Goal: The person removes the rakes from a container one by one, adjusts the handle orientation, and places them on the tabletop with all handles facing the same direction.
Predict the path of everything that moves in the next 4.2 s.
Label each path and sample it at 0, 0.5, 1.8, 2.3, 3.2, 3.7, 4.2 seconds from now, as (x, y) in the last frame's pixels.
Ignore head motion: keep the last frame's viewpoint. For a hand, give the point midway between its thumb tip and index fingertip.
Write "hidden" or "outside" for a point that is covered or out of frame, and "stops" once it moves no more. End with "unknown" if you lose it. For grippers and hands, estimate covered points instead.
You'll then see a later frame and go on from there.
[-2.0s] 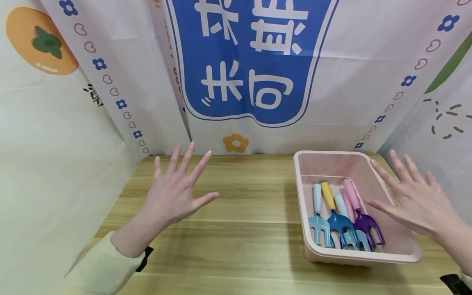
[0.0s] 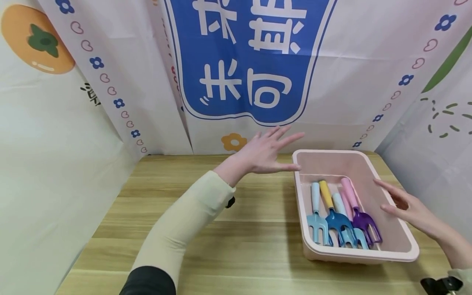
left hand: (295, 151) (321, 158) (332, 203) (330, 206) (318, 211) (313, 207) (307, 202)

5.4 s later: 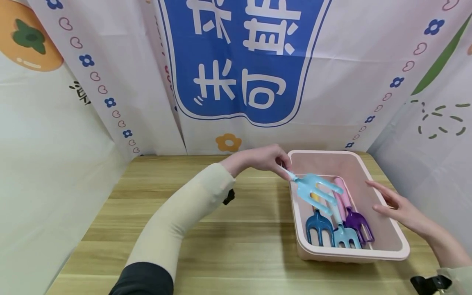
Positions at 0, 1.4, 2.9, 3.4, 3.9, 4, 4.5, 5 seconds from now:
light blue hand rake: (298, 180) (217, 197) (175, 193) stops
left hand: (283, 178) (210, 200) (169, 193) (169, 196) (170, 196) (169, 194) (177, 189) (216, 188)

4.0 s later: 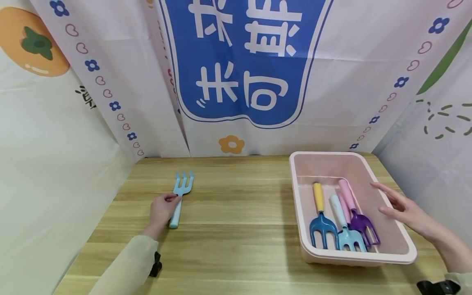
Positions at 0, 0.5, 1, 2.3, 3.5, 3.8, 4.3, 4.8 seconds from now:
left hand: (173, 196) (180, 191) (219, 190) (284, 167) (329, 196) (327, 206) (324, 213) (310, 214)

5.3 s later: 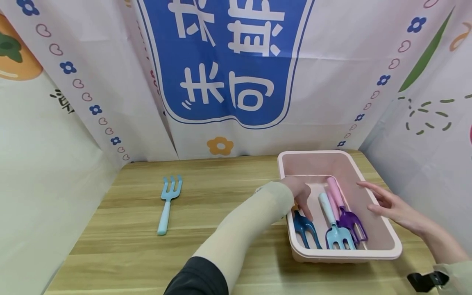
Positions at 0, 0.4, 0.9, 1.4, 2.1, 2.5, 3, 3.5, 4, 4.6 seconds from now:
dark blue rake with yellow handle: (297, 214) (298, 213) (299, 215) (303, 207) (294, 178) (272, 179) (245, 192) (221, 202) (198, 205) (188, 205)
left hand: (299, 213) (298, 211) (291, 208) (295, 199) (282, 177) (264, 180) (240, 194) (216, 204) (196, 206) (185, 204)

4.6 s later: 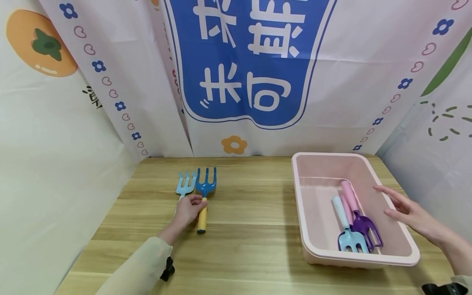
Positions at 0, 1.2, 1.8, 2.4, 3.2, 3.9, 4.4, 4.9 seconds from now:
left hand: (199, 200) (199, 195) (224, 186) (269, 180) (311, 173) (336, 197) (342, 215) (341, 225)

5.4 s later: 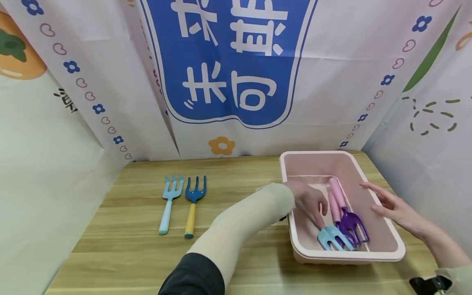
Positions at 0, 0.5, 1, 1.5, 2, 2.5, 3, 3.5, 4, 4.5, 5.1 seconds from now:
light blue hand rake: (321, 229) (317, 230) (316, 225) (318, 223) (318, 217) (316, 206) (313, 196) (289, 182) (258, 182) (234, 189) (225, 196)
left hand: (317, 221) (309, 224) (304, 220) (305, 215) (305, 210) (300, 200) (295, 194) (277, 185) (250, 186) (226, 193) (217, 200)

